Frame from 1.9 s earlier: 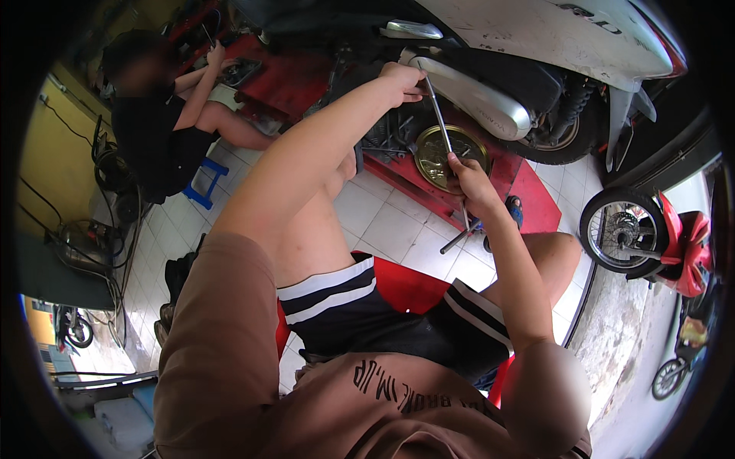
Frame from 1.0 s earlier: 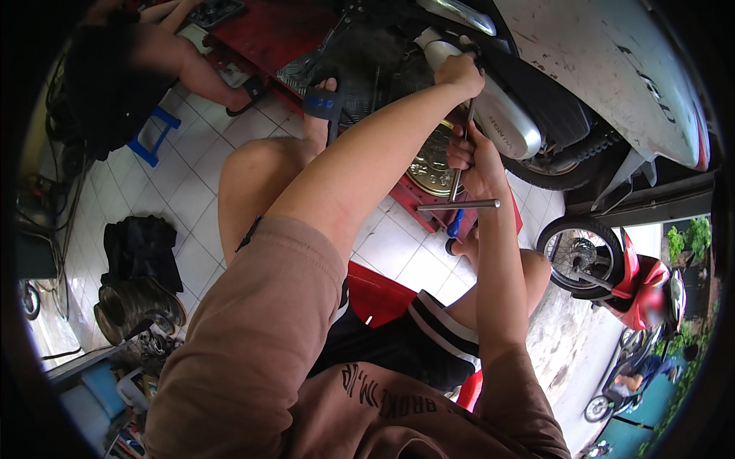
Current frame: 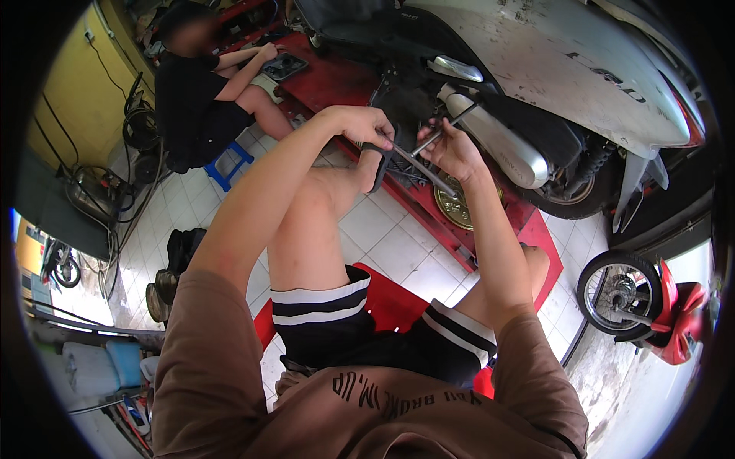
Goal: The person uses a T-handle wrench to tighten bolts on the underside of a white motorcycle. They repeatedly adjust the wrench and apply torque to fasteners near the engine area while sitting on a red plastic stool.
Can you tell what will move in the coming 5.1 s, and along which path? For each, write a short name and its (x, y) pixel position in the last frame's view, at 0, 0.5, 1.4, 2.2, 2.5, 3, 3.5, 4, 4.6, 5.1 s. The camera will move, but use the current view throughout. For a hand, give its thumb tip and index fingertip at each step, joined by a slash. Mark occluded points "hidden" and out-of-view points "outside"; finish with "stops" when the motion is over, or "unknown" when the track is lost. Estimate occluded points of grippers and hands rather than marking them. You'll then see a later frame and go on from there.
metal T-handle wrench: (434, 135) (441, 124) (432, 123) (433, 122) (444, 121) (441, 121) (435, 123) (433, 123) (439, 117) (447, 116)
left hand: (388, 151)/(384, 150) (416, 165)/(423, 152) (397, 165)/(416, 137) (400, 173)/(414, 146) (408, 163)/(421, 132) (415, 156)/(434, 132) (424, 160)/(441, 136) (417, 172)/(424, 152) (417, 150)/(418, 110) (425, 144)/(424, 108)
right hand: (449, 118)/(435, 125) (416, 140)/(409, 142) (428, 123)/(421, 124) (437, 118)/(429, 118) (441, 119)/(435, 119) (446, 116)/(439, 114) (450, 114)/(443, 112) (449, 112)/(441, 112) (459, 107)/(449, 108) (460, 108)/(453, 106)

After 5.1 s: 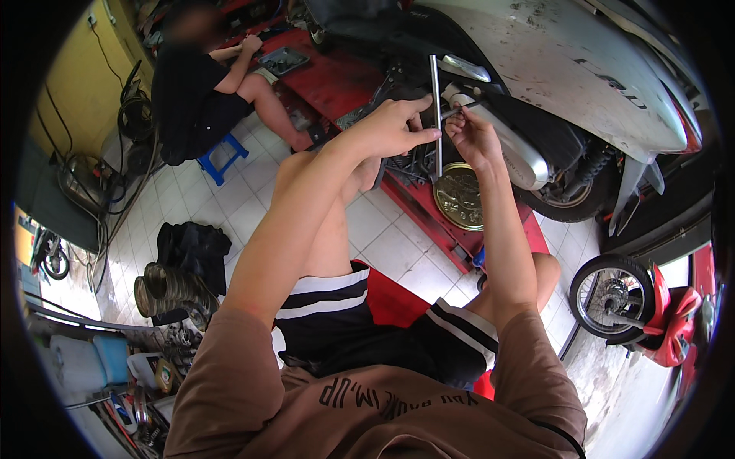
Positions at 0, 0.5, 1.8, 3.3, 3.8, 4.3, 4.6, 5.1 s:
metal T-handle wrench: (452, 112) (451, 112) (447, 130) (448, 134) (450, 132) (445, 129) (443, 130) (449, 125)
left hand: (432, 138)/(432, 103) (442, 134)/(437, 105) (433, 150)/(424, 151) (433, 152)/(422, 150) (432, 148)/(420, 145) (429, 151)/(417, 147) stops
right hand: (465, 106)/(457, 104) (460, 106)/(452, 104) (454, 118)/(450, 124) (448, 125)/(441, 131) (447, 124)/(440, 130) (442, 124)/(436, 131) stops

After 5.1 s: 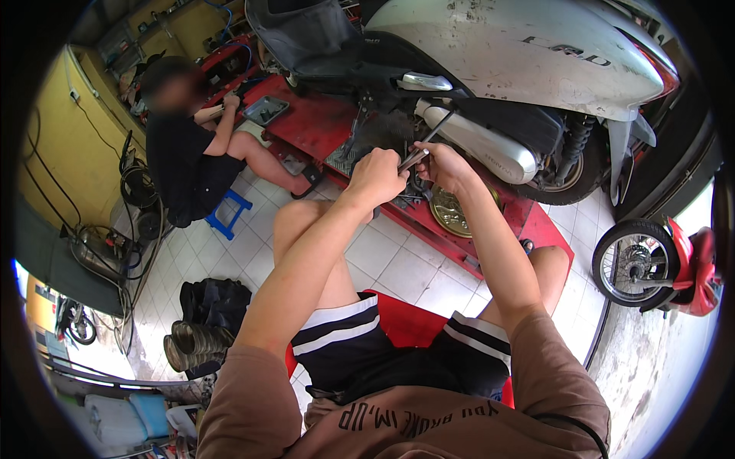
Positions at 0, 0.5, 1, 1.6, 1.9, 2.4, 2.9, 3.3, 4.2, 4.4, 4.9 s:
metal T-handle wrench: (424, 142) (424, 141) (424, 143) (423, 146) (422, 144) (443, 160) (446, 181) (512, 189) (530, 213) (531, 214) (501, 166)
left hand: (404, 174)/(394, 172) (400, 174)/(394, 172) (397, 173)/(395, 169) (394, 187)/(390, 184) (390, 187)/(388, 185) (424, 214)/(417, 204) (370, 190)/(370, 183) (348, 178)/(348, 170) (472, 201)/(469, 197) (461, 197)/(459, 190) (408, 134)/(406, 135)
right hand: (416, 144)/(411, 151) (418, 142)/(413, 150) (419, 141)/(413, 149) (419, 143)/(416, 151) (419, 143)/(415, 150) (436, 158)/(434, 171) (453, 193)/(459, 207) (518, 188)/(526, 206) (533, 214)/(541, 232) (535, 216)/(543, 233) (507, 183)/(510, 200)

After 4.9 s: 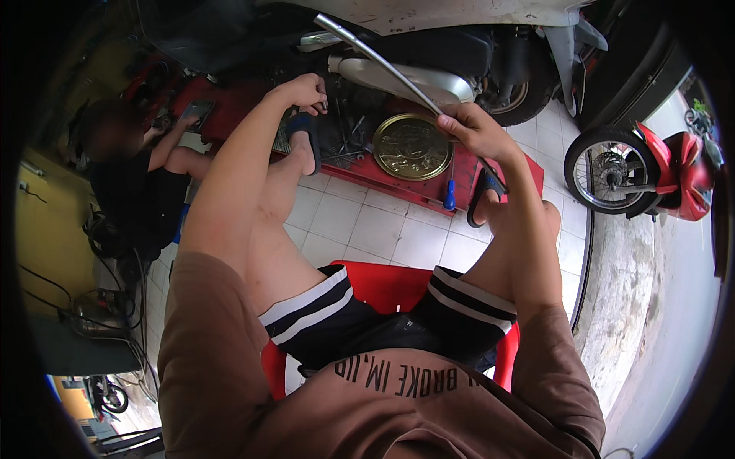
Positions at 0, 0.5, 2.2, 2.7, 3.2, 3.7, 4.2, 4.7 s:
metal T-handle wrench: (425, 101) (372, 152) (373, 146) (374, 148) (373, 148) (372, 149) (365, 160) (390, 188)
small metal bolt: (325, 104) (308, 73) (305, 64) (308, 66) (307, 67) (307, 68) (314, 71) (422, 123)
left hand: (326, 95)/(324, 97) (314, 60)/(323, 62) (308, 62)/(310, 64) (309, 63)/(312, 64) (309, 65)/(312, 66) (310, 66)/(312, 67) (322, 78)/(321, 71) (421, 127)/(417, 123)
right hand: (435, 118)/(446, 134) (392, 171)/(394, 189) (390, 166)/(392, 183) (390, 167)/(393, 183) (388, 170)/(392, 183) (388, 170)/(392, 183) (376, 180)/(376, 200) (381, 201)/(369, 212)

